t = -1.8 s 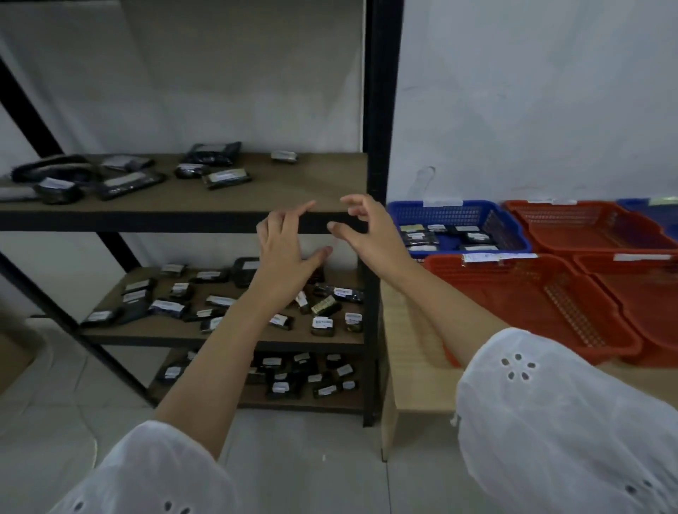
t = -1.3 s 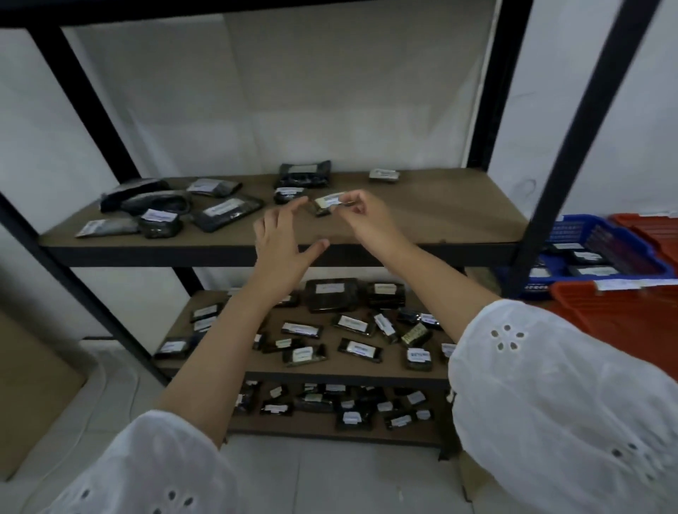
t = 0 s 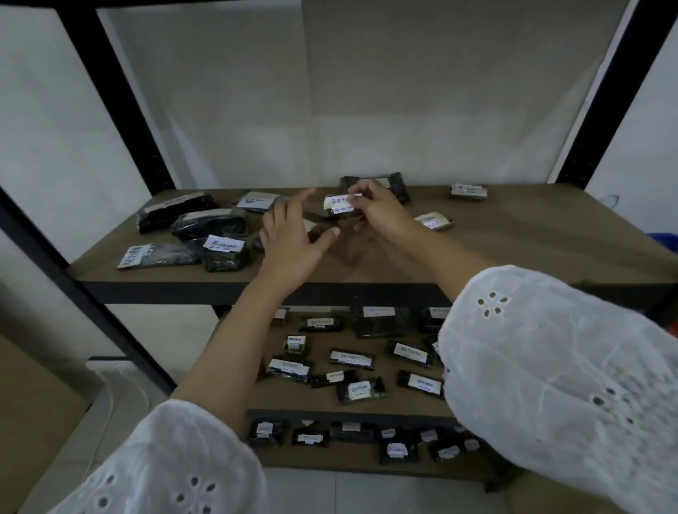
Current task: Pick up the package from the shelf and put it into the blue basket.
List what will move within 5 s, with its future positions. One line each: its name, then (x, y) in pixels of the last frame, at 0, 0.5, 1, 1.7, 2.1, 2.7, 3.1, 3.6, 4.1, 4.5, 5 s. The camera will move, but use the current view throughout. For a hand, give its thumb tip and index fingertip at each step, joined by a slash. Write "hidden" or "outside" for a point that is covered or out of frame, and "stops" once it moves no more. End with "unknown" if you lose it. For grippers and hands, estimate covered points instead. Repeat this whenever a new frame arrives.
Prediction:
small black package with white RETURN label: (341, 207) (282, 234) (292, 243) (458, 274) outside outside outside (645, 271) (624, 273) stops
chunky black package with square white label: (224, 252) (224, 252) (251, 256) (398, 301) outside outside outside (677, 275) (659, 275) (664, 274) (639, 282)
left hand: (335, 225)/(312, 185) (223, 251)/(211, 238) (250, 252)/(217, 230) (395, 292)/(394, 276) outside outside outside (674, 275)/(667, 263) (658, 274)/(644, 264) (665, 273)/(640, 265) (597, 282)/(571, 264)
right hand: (348, 196)/(346, 193) (300, 215)/(294, 218) (312, 224)/(305, 226) (476, 247)/(466, 256) outside outside outside (639, 266)/(633, 266) (621, 265)/(625, 263) (669, 269)/(655, 269) (637, 280)/(650, 283)

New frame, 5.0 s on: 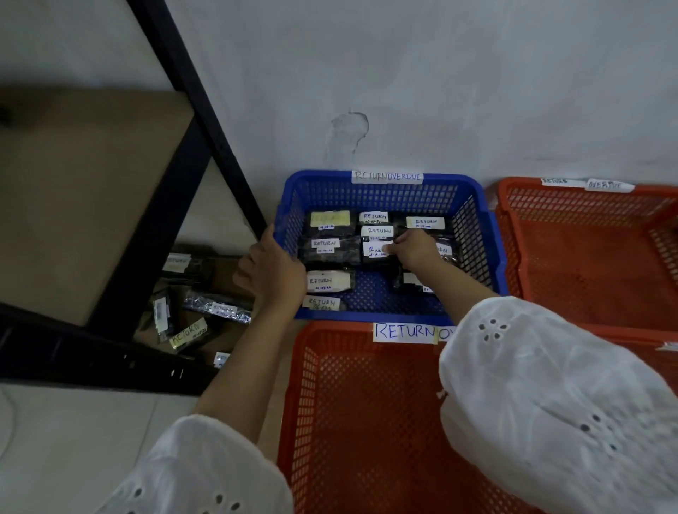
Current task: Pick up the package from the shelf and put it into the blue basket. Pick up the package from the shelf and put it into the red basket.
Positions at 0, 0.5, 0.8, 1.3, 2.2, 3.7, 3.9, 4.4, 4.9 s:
left hand: (288, 257)/(267, 226) (291, 260)/(267, 221) (321, 257)/(287, 207) (278, 380)/(267, 295) outside outside outside outside outside
right hand: (383, 247)/(394, 254) (386, 239)/(404, 235) (385, 220)/(403, 207) (302, 333)/(342, 281) outside outside outside outside outside

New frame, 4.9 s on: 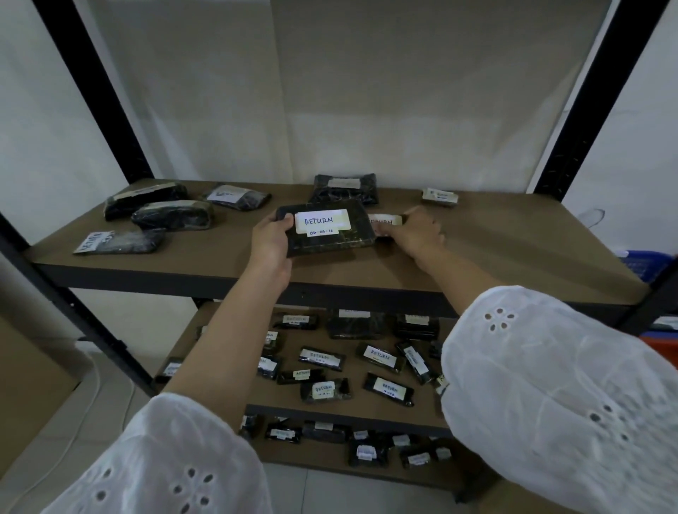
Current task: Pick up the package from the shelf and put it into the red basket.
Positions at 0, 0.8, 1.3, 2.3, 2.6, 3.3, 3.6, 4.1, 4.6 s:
large flat black package: (325, 228) (445, 314) outside outside outside outside outside outside outside
slim yellowish-black package: (386, 225) (515, 273) outside outside (659, 328) outside outside stops
left hand: (291, 218)/(295, 212) (389, 283)/(393, 269) outside (671, 255)/(664, 245) (639, 268)/(621, 260) (648, 276)/(631, 267) (660, 275)/(643, 264) outside outside
right hand: (375, 223)/(404, 216) (554, 258)/(556, 255) outside outside (673, 316)/(669, 319) outside outside outside outside

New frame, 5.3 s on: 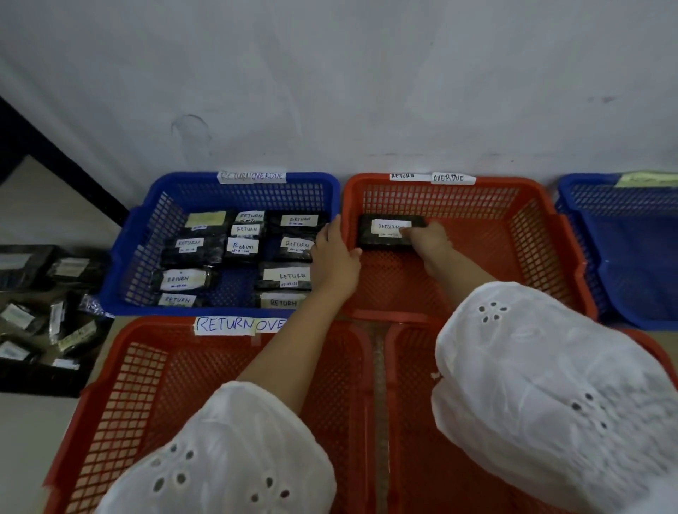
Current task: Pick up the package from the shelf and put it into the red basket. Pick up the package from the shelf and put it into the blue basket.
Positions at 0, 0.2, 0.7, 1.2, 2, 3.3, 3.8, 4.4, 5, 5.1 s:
left hand: (357, 246)/(334, 212) (364, 247)/(343, 213) (263, 299)/(245, 226) outside outside outside outside outside outside outside
right hand: (396, 230)/(412, 227) (395, 228)/(415, 215) (300, 237)/(336, 214) outside/(16, 341) outside outside outside outside outside outside

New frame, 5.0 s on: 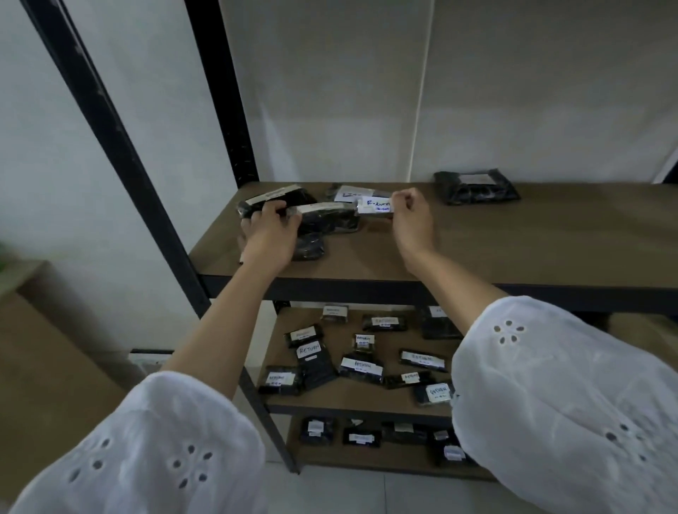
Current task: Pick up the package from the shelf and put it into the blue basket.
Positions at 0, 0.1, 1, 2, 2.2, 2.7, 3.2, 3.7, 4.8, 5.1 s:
tiny package with white label: (375, 206) (378, 204) (459, 211) outside outside outside outside outside outside outside
shiny dark package with large Return label: (323, 218) (326, 217) (389, 218) outside outside outside outside outside outside outside
left hand: (293, 209)/(280, 203) (295, 203)/(278, 208) (353, 190)/(363, 181) outside outside outside outside outside outside outside
right hand: (401, 192)/(392, 199) (404, 192)/(396, 199) (482, 198)/(473, 206) outside outside outside outside outside outside outside

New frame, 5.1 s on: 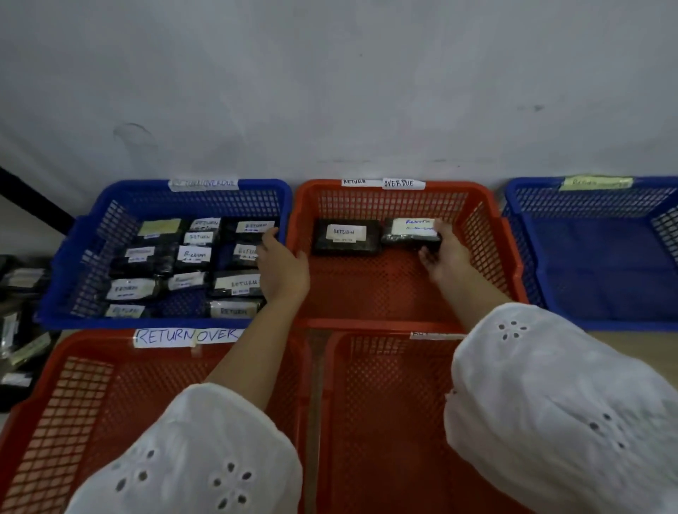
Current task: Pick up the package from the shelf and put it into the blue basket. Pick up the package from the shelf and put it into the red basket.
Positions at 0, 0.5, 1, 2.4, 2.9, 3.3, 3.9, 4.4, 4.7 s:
shiny dark package with large Return label: (411, 232) (413, 223) (422, 219) (422, 219) (422, 219) hidden hidden hidden hidden
left hand: (298, 250)/(273, 228) (298, 250)/(271, 227) (262, 270)/(236, 227) outside outside outside outside outside outside
right hand: (430, 219)/(426, 229) (413, 213)/(449, 218) (354, 233)/(375, 224) unknown

